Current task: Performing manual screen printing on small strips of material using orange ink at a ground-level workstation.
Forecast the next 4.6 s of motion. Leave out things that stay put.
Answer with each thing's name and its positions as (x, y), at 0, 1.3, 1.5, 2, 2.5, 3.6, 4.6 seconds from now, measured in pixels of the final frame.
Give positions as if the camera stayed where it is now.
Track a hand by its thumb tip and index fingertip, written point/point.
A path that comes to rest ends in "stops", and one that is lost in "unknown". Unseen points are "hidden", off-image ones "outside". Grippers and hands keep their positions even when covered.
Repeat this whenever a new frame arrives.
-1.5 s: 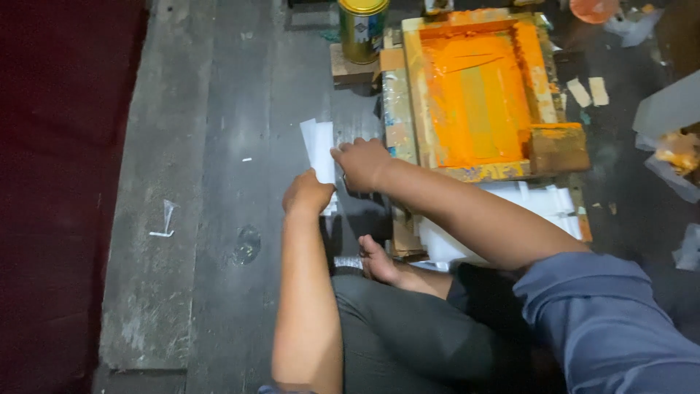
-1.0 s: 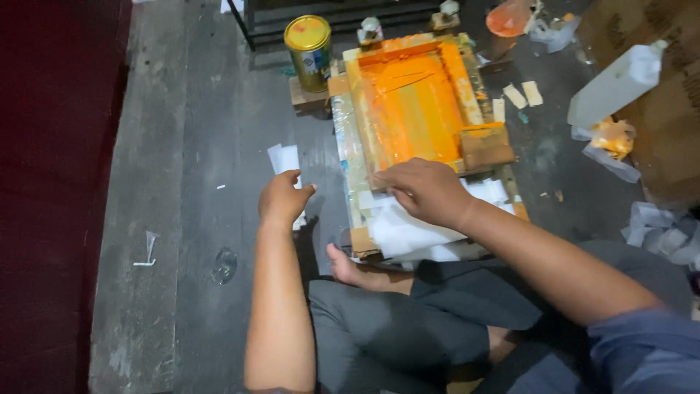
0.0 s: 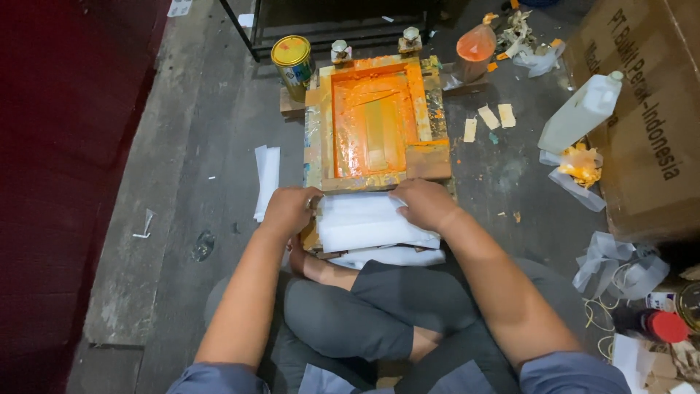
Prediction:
translucent white strip: (358, 200) (355, 185) (354, 169) (351, 168) (377, 153) (400, 181) (402, 180)
left hand: (309, 211)/(318, 197) (316, 181)/(322, 175) (317, 159)/(315, 148) (334, 165)/(325, 146) (374, 195)/(365, 159) (382, 228)/(381, 214) (376, 211)/(380, 197)
right hand: (399, 208)/(393, 197) (402, 189)/(394, 188) (395, 189)/(391, 182) (374, 202)/(371, 194) (375, 195)/(378, 186) (418, 149)/(418, 150) (428, 149)/(428, 137)

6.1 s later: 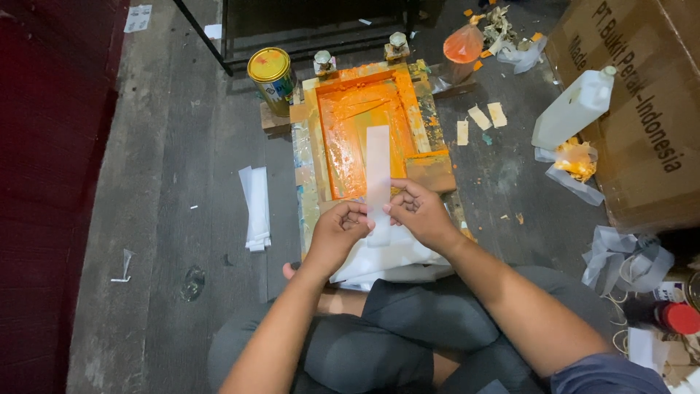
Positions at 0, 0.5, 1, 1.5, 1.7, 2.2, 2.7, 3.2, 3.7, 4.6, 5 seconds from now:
translucent white strip: (378, 185) (394, 209) (391, 228) (380, 248) (371, 273) (354, 274) (359, 188) (362, 173) (374, 171) (365, 172) (358, 200)
wooden printing screen with orange ink: (369, 137) (369, 137) (369, 137) (369, 137) (366, 141) (358, 107) (357, 98) (358, 98) (359, 99) (358, 101) (360, 111)
wooden squeegee: (430, 172) (430, 172) (430, 172) (426, 173) (424, 179) (423, 115) (420, 90) (419, 91) (420, 91) (419, 95) (419, 115)
left hand: (372, 228)/(368, 210) (379, 252)/(384, 237) (380, 266)/(386, 251) (366, 276)/(374, 263) (362, 290)/(372, 273) (352, 272)/(364, 250) (358, 215)/(353, 190) (366, 217)/(363, 202) (390, 230)/(379, 206) (377, 224)/(373, 204) (314, 185)/(299, 166)
right hand: (390, 208)/(387, 181) (407, 184)/(409, 163) (408, 180)/(409, 158) (414, 201)/(401, 172) (413, 204)/(407, 175) (415, 140)/(418, 109) (408, 120)/(416, 90) (408, 121)/(416, 91) (409, 121)/(416, 91) (409, 127)/(417, 97) (415, 147)/(413, 111)

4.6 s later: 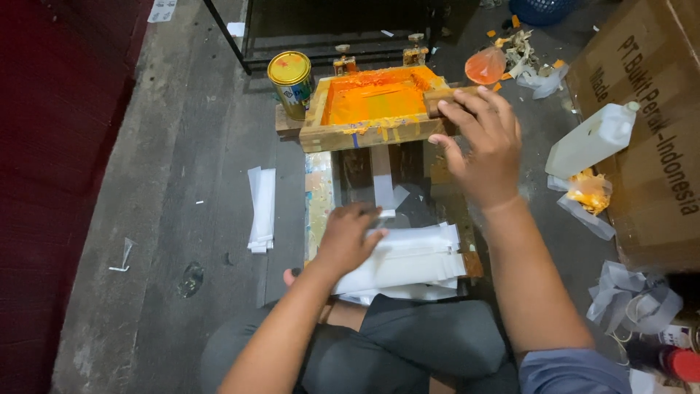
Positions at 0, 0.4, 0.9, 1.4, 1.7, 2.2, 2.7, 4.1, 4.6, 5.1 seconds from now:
translucent white strip: (382, 175) (378, 200) (378, 200) (378, 200) (378, 200) (378, 200) hidden hidden hidden hidden
wooden printing screen with orange ink: (377, 105) (378, 116) (380, 124) (381, 129) (382, 132) (383, 137) (385, 143) (386, 149) stops
wooden squeegee: (445, 101) (442, 121) (442, 143) (443, 154) (442, 161) (441, 172) (437, 184) (427, 169) (384, 142) (386, 182)
left hand: (384, 234)/(381, 212) (324, 187)/(309, 166) (330, 188)/(313, 171) (336, 195)/(317, 178) (340, 199)/(320, 182) (344, 209)/(322, 193) (339, 218)/(328, 202) (348, 210)/(325, 221) stops
right hand: (428, 135)/(440, 105) (431, 157)/(434, 120) (432, 173)/(433, 128) (435, 184)/(430, 135) (436, 194)/(427, 141) (433, 205)/(421, 153) (431, 218)/(414, 169) (429, 176)/(411, 155) (382, 146)/(366, 129) (372, 193)/(372, 181)

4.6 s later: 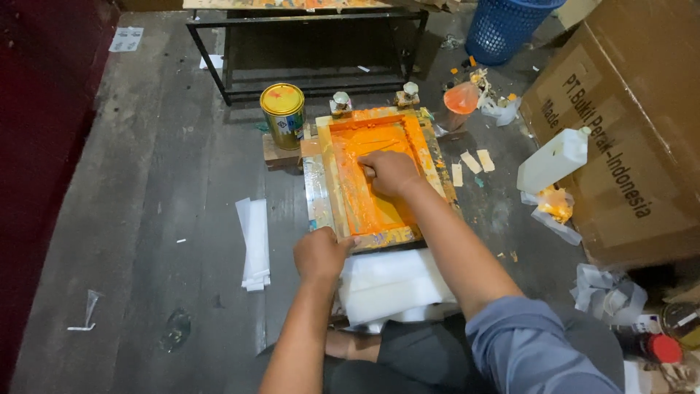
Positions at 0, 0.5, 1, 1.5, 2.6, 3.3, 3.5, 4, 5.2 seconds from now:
wooden squeegee: (378, 172) (388, 211) (383, 172) (379, 185) (376, 181) (384, 186) (374, 167) (386, 210) (386, 209)
right hand: (379, 175)/(360, 160) (379, 222)/(374, 210) (378, 182)/(378, 182) (378, 191)/(363, 180) (372, 186)/(366, 181) (383, 196)/(379, 186) (369, 178)/(372, 170) (377, 208)/(379, 212) (378, 212)/(379, 210)

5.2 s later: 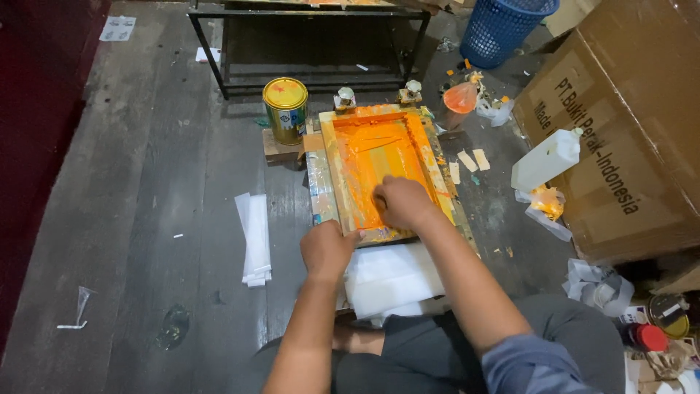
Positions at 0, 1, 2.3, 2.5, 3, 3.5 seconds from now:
wooden squeegee: (389, 201) (385, 178) (386, 187) (393, 217) (386, 159) (387, 190)
right hand: (382, 205)/(382, 203) (379, 182)/(374, 172) (381, 193)/(374, 185) (391, 221)/(382, 218) (377, 171)/(368, 149) (383, 196)/(382, 196)

